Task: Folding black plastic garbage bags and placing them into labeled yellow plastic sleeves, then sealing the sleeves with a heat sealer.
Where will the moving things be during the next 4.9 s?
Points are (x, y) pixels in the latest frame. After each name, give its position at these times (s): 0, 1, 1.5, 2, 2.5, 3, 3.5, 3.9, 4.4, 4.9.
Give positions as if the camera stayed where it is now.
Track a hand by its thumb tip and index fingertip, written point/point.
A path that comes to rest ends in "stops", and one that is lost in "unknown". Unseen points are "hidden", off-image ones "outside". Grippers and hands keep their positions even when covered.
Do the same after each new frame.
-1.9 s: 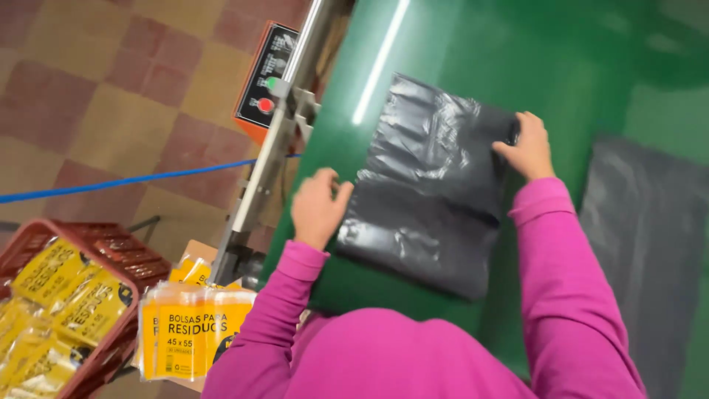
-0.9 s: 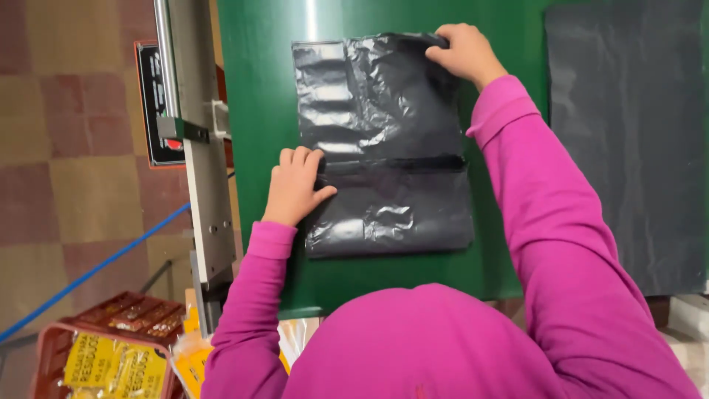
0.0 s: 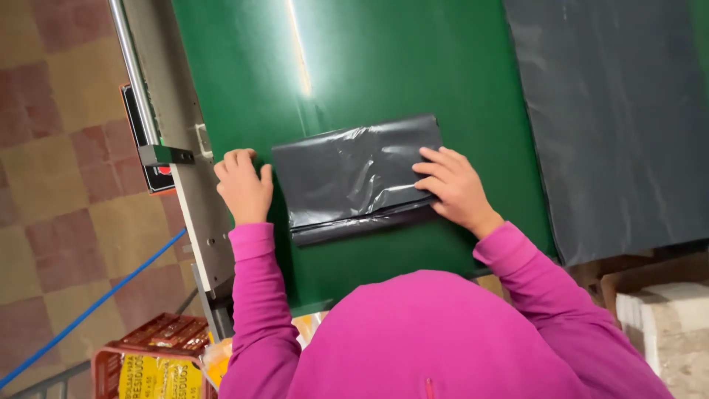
black garbage bag: (357, 180) (366, 154) (392, 128) (385, 126) stops
black garbage bag: (615, 116) (615, 116) (615, 116) (603, 29) (638, 14) (555, 33) (572, 26) (592, 26) (609, 62) (615, 115)
left hand: (273, 167)/(254, 156) (356, 224)/(352, 218) (355, 112)/(339, 117) (537, 196)/(575, 153) (558, 132)/(573, 118) (480, 65)/(468, 72) (480, 51)/(464, 72) (503, 33)/(484, 33) (594, 103)/(567, 108) (589, 80)/(569, 60)
right hand: (429, 193)/(422, 187) (360, 221)/(347, 200) (434, 160)/(423, 158) (548, 198)/(542, 188) outside outside outside (668, 64)/(664, 40) (571, 147)/(559, 127) (666, 131)/(669, 125)

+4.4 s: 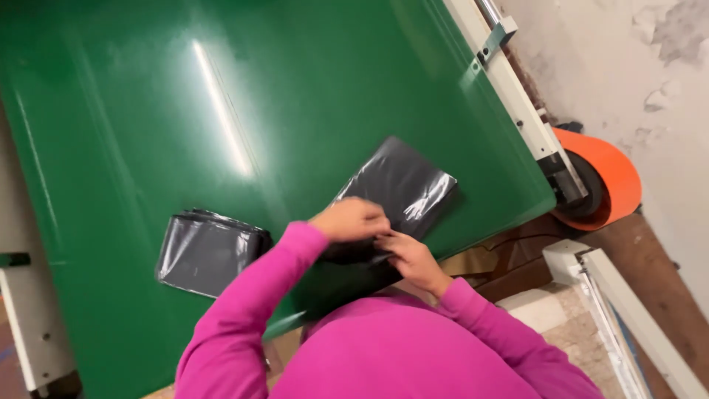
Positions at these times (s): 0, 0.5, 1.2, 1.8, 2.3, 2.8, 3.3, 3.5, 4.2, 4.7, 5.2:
black garbage bag: (393, 194) (424, 226) (443, 194) (449, 187) (447, 184) (427, 216) (452, 254) (430, 243) (385, 271) (391, 289) hidden
yellow labeled plastic sleeve: outside outside outside outside outside outside (350, 186) (334, 180) (333, 198) (355, 232) (382, 232)
left hand: (386, 227)/(375, 228) (394, 203)/(376, 187) (219, 383)/(215, 382) outside outside (193, 350)/(190, 345) (378, 213)/(371, 203) (369, 207)/(364, 204) (372, 249)/(361, 240) (342, 291)/(340, 285) (274, 277)/(265, 266)
right hand: (391, 258)/(378, 241) (458, 241)/(465, 233) (447, 209)/(448, 209) (448, 197)/(451, 202) (451, 194)/(462, 203) (436, 218)/(439, 212) (473, 241)/(463, 225) (452, 240)/(444, 226) (397, 240)/(401, 231) (416, 253)/(421, 262) (448, 241)/(452, 248)

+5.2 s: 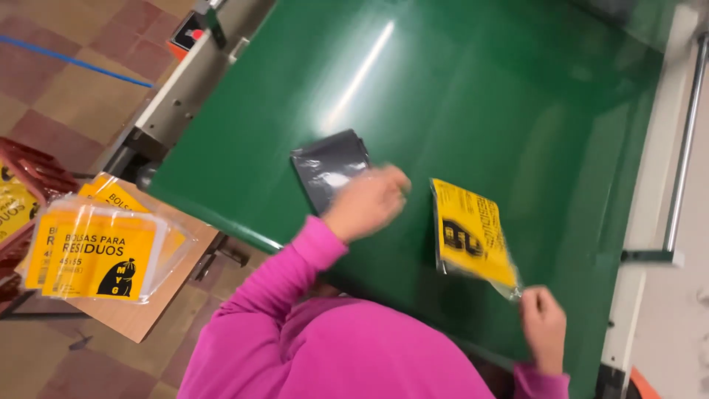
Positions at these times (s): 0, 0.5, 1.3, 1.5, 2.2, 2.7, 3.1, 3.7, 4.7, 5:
black garbage bag: (330, 168) (372, 201) (402, 199) (396, 203) (419, 252) (390, 230) (360, 232) (332, 229) hidden hidden
yellow labeled plastic sleeve: (471, 235) (486, 224) (486, 224) (486, 224) (486, 224) (486, 224) (486, 224) (486, 224) (486, 224) (432, 160)
yellow labeled plastic sleeve: (102, 255) (102, 255) (134, 230) (135, 233) (389, 142) (379, 132) (385, 138) (348, 169) (445, 141) (438, 149)
left hand: (393, 195)/(395, 181) (352, 186)/(346, 173) (169, 243)/(168, 243) (142, 238)/(143, 237) (386, 187)/(386, 174) (387, 186)/(384, 171) (371, 192)/(369, 182) (296, 205)/(295, 201) (431, 167)/(440, 143) (449, 190)/(454, 144)
right hand: (525, 284)/(520, 292) (399, 182)/(414, 169) (413, 200)/(421, 195) (413, 206)/(419, 203) (440, 254)/(441, 238) (409, 228)/(410, 216) (376, 212)/(385, 205) (376, 217)/(376, 223) (464, 206)/(464, 213) (461, 212)/(461, 219)

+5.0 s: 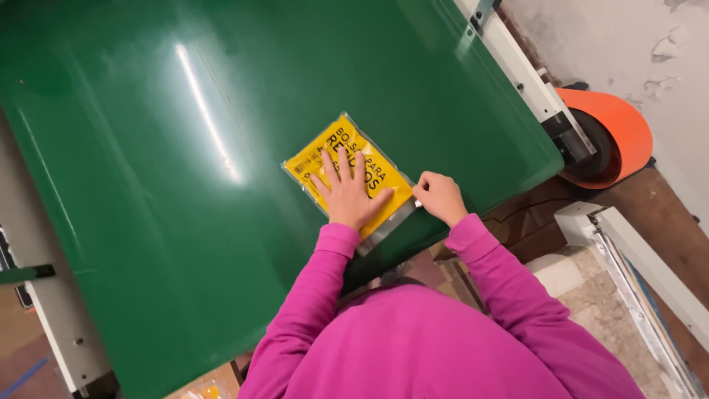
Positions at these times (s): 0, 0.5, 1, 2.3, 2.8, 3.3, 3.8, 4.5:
yellow labeled plastic sleeve: (354, 177) (365, 170) (493, 251) (569, 272) (572, 271) (571, 273) (569, 274) (558, 294)
yellow labeled plastic sleeve: (347, 181) (366, 177) (548, 278) (631, 332) (648, 341) (688, 345) (683, 347) (660, 378)
left hand: (390, 187)/(357, 150) (399, 191)/(370, 153) (504, 256)/(523, 201) (584, 230)/(572, 226) (583, 225)/(571, 223) (601, 308)/(618, 279) (597, 306)/(613, 275) (597, 364)/(612, 328)
right hand: (416, 186)/(422, 190) (431, 174)/(436, 175) (552, 242)/(557, 232) (653, 342)/(661, 337) (675, 353)/(686, 352) (609, 314)/(648, 306) (608, 311)/(645, 304) (682, 361)/(691, 361)

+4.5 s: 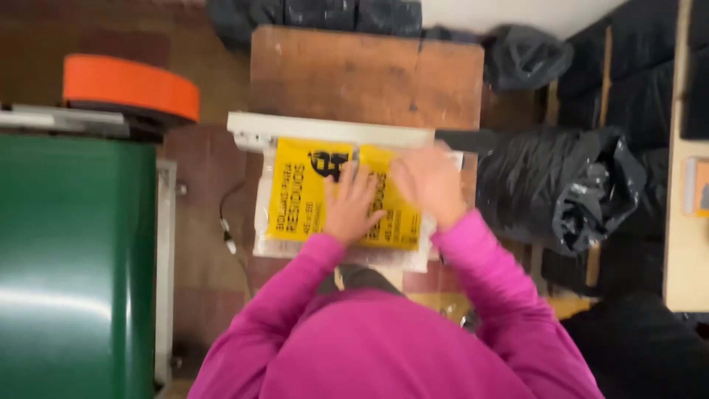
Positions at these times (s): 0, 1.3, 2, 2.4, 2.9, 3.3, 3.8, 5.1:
yellow labeled plastic sleeve: (310, 191) (343, 202) (347, 183) (352, 182) (352, 182) (352, 182) (352, 182) (380, 206)
yellow labeled plastic sleeve: (393, 199) (425, 203) (425, 203) (430, 195) (431, 192) (435, 189) (440, 188) (451, 223)
white heat sealer with lever arm: (360, 133) (375, 147) (376, 133) (381, 137) (385, 130) (387, 129) (390, 125) (422, 142)
left hand: (380, 214)/(366, 177) (381, 195)/(348, 168) (367, 196)/(323, 183) (463, 186)/(428, 159) (467, 186)/(426, 159) (468, 185)/(425, 160) (469, 184)/(426, 159) (368, 199)/(352, 193)
right hand: (391, 175)/(396, 168) (423, 147)/(434, 135) (426, 134)/(439, 123) (428, 134)/(441, 123) (431, 128)/(445, 121) (433, 127)/(446, 122) (435, 125)/(448, 121) (462, 198)/(463, 192)

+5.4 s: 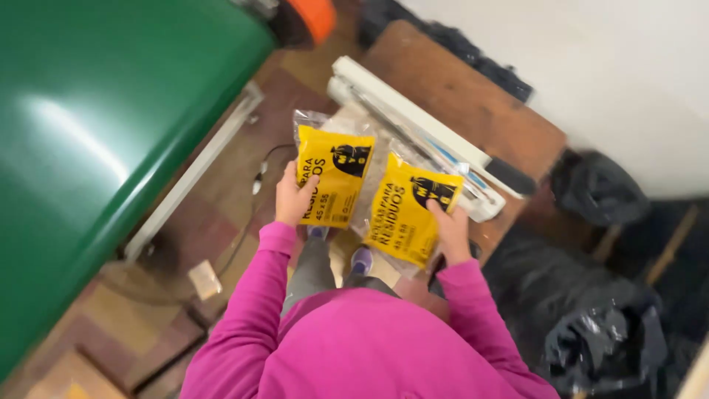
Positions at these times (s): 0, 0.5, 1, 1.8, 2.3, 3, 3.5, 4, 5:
yellow labeled plastic sleeve: (332, 174) (136, 297) outside outside hidden hidden hidden hidden hidden
yellow labeled plastic sleeve: (413, 211) (177, 279) outside outside hidden hidden hidden hidden hidden
left hand: (316, 177)/(306, 166) (130, 315)/(127, 305) outside outside outside outside outside outside outside
right hand: (429, 202)/(428, 195) (203, 243)/(192, 237) outside outside (179, 387)/(182, 383) (199, 296)/(199, 291) (183, 272)/(179, 277) (120, 324)/(115, 336) outside

